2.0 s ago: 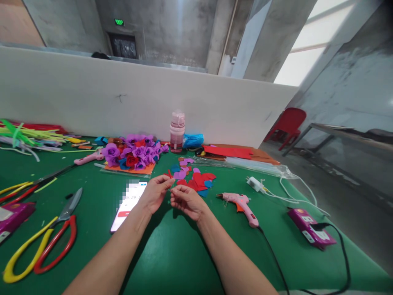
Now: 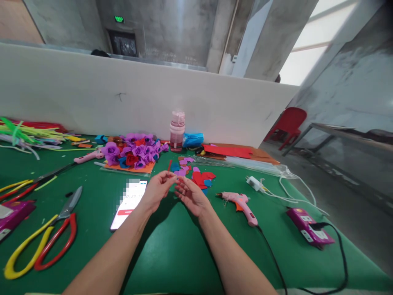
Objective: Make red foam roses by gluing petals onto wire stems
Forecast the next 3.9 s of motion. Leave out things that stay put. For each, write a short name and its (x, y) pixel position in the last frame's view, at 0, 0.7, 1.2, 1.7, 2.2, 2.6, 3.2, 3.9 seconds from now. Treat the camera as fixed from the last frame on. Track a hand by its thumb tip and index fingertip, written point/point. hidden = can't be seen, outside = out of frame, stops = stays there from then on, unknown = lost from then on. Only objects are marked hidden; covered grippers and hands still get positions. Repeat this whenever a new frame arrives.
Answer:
wire stem with red foam tip: (168, 175) (163, 178) (162, 167) (172, 179) (173, 167) (176, 174) (179, 177) (165, 179)
red foam petal: hidden (172, 180) (172, 180) (172, 180) (172, 180) (178, 182) (186, 185) (178, 189)
left hand: (178, 175)/(175, 178) (168, 167)/(172, 172) (158, 151)/(164, 156) (178, 180)/(174, 185) (179, 172)/(176, 176) (185, 183)/(184, 186) (189, 184)/(186, 186) (178, 185)/(172, 186)
right hand: (184, 178)/(180, 178) (178, 183)/(177, 186) (172, 193)/(173, 196) (189, 177)/(186, 171) (207, 169)/(203, 164) (215, 167)/(215, 157) (221, 169)/(218, 164) (179, 189)/(181, 191)

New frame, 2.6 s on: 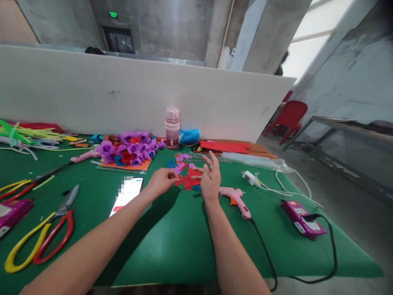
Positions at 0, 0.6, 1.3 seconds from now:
wire stem with red foam tip: (170, 170) (172, 173) (157, 176)
red foam petal: (170, 178) (178, 181) (169, 184)
left hand: (179, 179)/(177, 182) (183, 180)/(179, 182) (170, 181)/(165, 183)
right hand: (206, 162)/(208, 153) (213, 165)/(210, 159) (171, 184)/(174, 186)

